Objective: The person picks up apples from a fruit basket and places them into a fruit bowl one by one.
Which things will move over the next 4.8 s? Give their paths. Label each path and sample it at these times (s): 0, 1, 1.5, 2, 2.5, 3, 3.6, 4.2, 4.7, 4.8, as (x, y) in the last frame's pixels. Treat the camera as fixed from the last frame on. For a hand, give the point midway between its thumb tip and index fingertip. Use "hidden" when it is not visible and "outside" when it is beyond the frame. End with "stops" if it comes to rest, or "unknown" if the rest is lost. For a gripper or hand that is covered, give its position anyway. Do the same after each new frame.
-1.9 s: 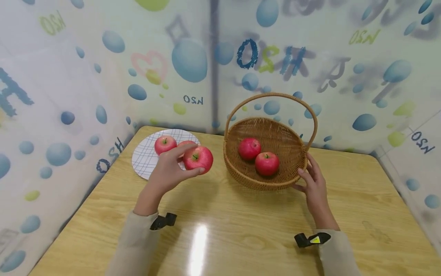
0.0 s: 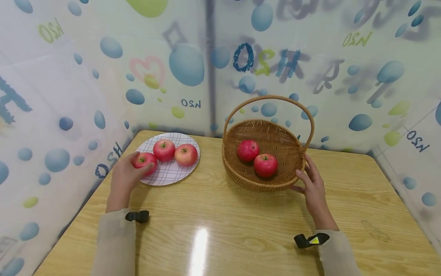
left hand: (141, 158) (139, 156) (144, 144) (237, 152) (266, 150) (270, 151) (270, 159) (269, 162) (272, 164) (272, 164)

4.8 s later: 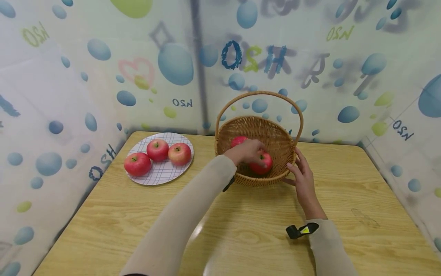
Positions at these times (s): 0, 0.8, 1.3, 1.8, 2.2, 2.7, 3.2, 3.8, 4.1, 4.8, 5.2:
red apple: (261, 163) (265, 156) (260, 146) (244, 143) (217, 143) (193, 151) (170, 156) (162, 160) (162, 163) stops
left hand: (264, 159) (267, 153) (262, 144) (246, 141) (220, 144) (194, 150) (171, 154) (163, 158) stops

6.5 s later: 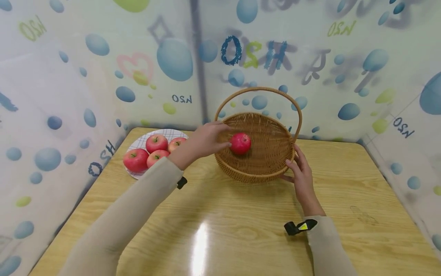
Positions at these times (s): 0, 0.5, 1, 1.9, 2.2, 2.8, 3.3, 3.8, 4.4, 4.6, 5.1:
dark red apple: (240, 143) (240, 143) (240, 143) (242, 143) (243, 143) (247, 139) (249, 136) (234, 139) (209, 141) (198, 138) (180, 126)
left hand: (229, 139) (242, 139) (248, 136) (246, 142) (247, 143) (249, 138) (251, 136) (236, 138) (210, 139) (199, 137) (181, 123)

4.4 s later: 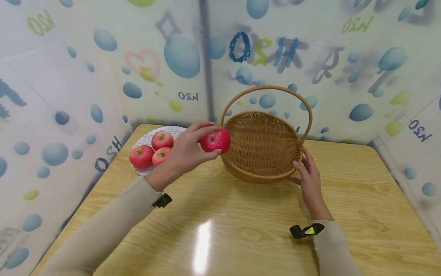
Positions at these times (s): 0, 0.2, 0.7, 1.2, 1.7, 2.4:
dark red apple: (215, 140) (204, 137) (186, 124) (177, 120) (179, 125) (182, 130)
left hand: (216, 139) (206, 136) (187, 121) (177, 114) (180, 120) (183, 128)

